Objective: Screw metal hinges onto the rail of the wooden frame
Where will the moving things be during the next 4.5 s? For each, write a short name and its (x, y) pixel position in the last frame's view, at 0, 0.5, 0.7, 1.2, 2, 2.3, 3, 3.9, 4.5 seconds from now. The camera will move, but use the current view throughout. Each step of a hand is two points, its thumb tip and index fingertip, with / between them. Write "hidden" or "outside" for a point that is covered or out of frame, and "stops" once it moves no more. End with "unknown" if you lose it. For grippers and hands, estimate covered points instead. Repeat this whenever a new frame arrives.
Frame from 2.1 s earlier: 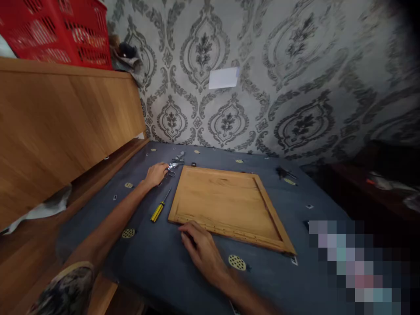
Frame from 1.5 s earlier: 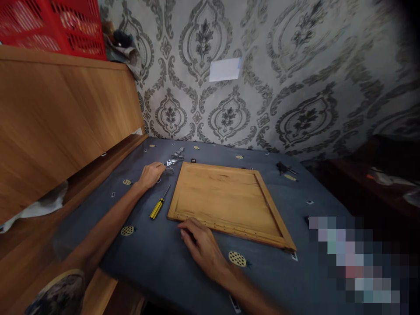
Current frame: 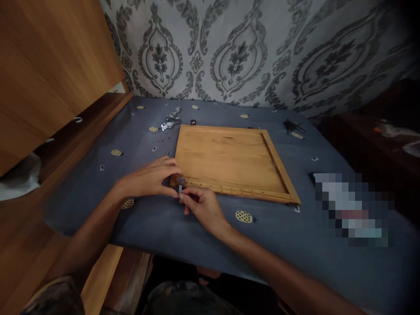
right hand: (178, 195)/(176, 201) (180, 193)/(179, 203) (181, 193)/(179, 204) (190, 188)/(183, 191) (191, 194)/(182, 185) (191, 194)/(182, 185) (193, 194)/(185, 188) stops

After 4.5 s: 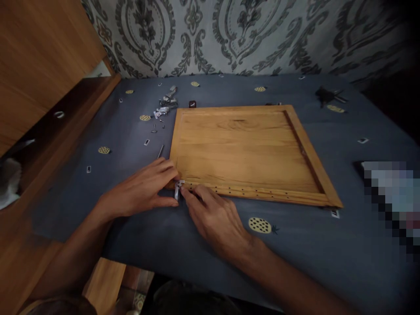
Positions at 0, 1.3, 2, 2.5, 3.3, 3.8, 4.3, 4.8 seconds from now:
left hand: (179, 200)/(174, 191) (179, 200)/(173, 190) (152, 144)/(156, 150) (140, 132)/(144, 135) (151, 135)/(151, 136) (155, 131)/(150, 137) (151, 133)/(153, 135) (147, 134)/(150, 136)
right hand: (193, 196)/(182, 189) (189, 199)/(180, 192) (193, 199)/(179, 191) (194, 198)/(179, 190) (190, 198)/(179, 191) (183, 202)/(177, 193) (188, 200)/(177, 191) (191, 197)/(179, 191)

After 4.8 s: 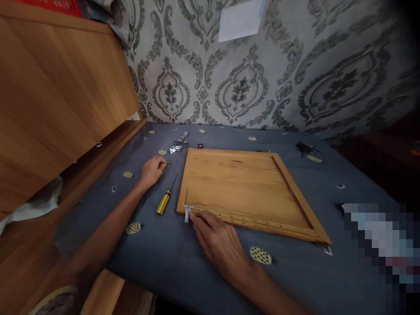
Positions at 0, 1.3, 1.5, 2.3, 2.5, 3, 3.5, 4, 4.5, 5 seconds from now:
yellow and black screwdriver: (166, 199) (166, 199) (166, 199) (166, 199) (166, 199) (166, 199) (166, 199) (166, 199) (170, 178) (172, 162)
small metal screw: (167, 164) hidden hidden (192, 204) (191, 204) hidden hidden hidden hidden hidden
left hand: (163, 164)/(165, 166) (188, 203)/(181, 207) (189, 203)/(182, 207) (192, 204)/(187, 206) (192, 202)/(188, 205) (191, 226)/(189, 208) (189, 224)/(185, 210) (190, 228)/(185, 212) stops
right hand: (198, 222)/(188, 216) (195, 223)/(187, 216) (195, 223)/(187, 216) (196, 223)/(188, 216) (195, 222)/(187, 214) (197, 220)/(189, 217) (197, 222)/(188, 216) (190, 178)/(180, 175) (174, 183)/(169, 188) (193, 165)/(190, 167)

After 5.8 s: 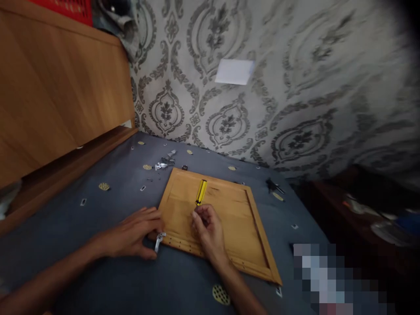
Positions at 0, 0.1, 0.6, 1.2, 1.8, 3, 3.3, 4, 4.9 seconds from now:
yellow and black screwdriver: (200, 196) (209, 207) (211, 218) (205, 213) (190, 210) (175, 220) (174, 221) (172, 218) (164, 221)
right hand: (191, 210)/(194, 214) (191, 211)/(195, 209) (192, 216)/(196, 206) (178, 212)/(188, 210) (180, 210)/(189, 211) (164, 223)/(174, 222) (162, 225)/(173, 220) (159, 225)/(174, 214) (155, 229)/(162, 217)

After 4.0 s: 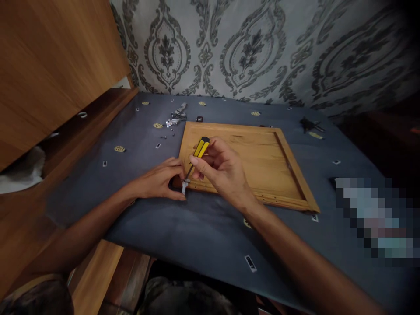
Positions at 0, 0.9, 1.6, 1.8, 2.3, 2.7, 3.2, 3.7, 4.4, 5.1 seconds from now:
yellow and black screwdriver: (198, 154) (190, 156) (190, 155) (200, 152) (201, 154) (202, 154) (194, 155) (184, 154) (187, 157) (207, 147)
right hand: (186, 159)/(199, 153) (182, 161)/(187, 156) (178, 158)/(184, 155) (187, 151)/(198, 153) (191, 154)/(199, 155) (192, 155)/(199, 153) (185, 160)/(192, 159) (172, 159)/(180, 159) (170, 165)/(190, 160) (190, 150)/(202, 153)

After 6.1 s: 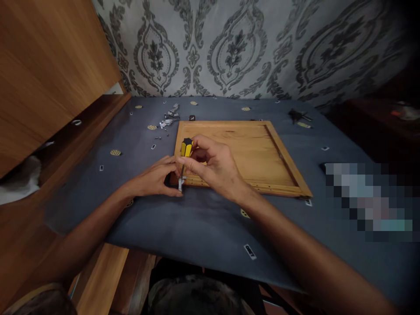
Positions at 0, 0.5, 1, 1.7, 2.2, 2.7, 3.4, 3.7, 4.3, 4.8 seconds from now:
yellow and black screwdriver: (186, 153) (184, 159) (188, 155) (195, 147) (192, 150) (188, 151) (185, 154) (184, 153) (197, 142) (188, 151)
right hand: (171, 157)/(190, 160) (167, 164)/(189, 164) (169, 159)/(190, 159) (176, 151)/(197, 153) (175, 154)/(195, 155) (172, 157)/(189, 159) (171, 165)/(184, 164) (170, 166)/(182, 163) (176, 150)/(196, 152) (173, 159)/(190, 159)

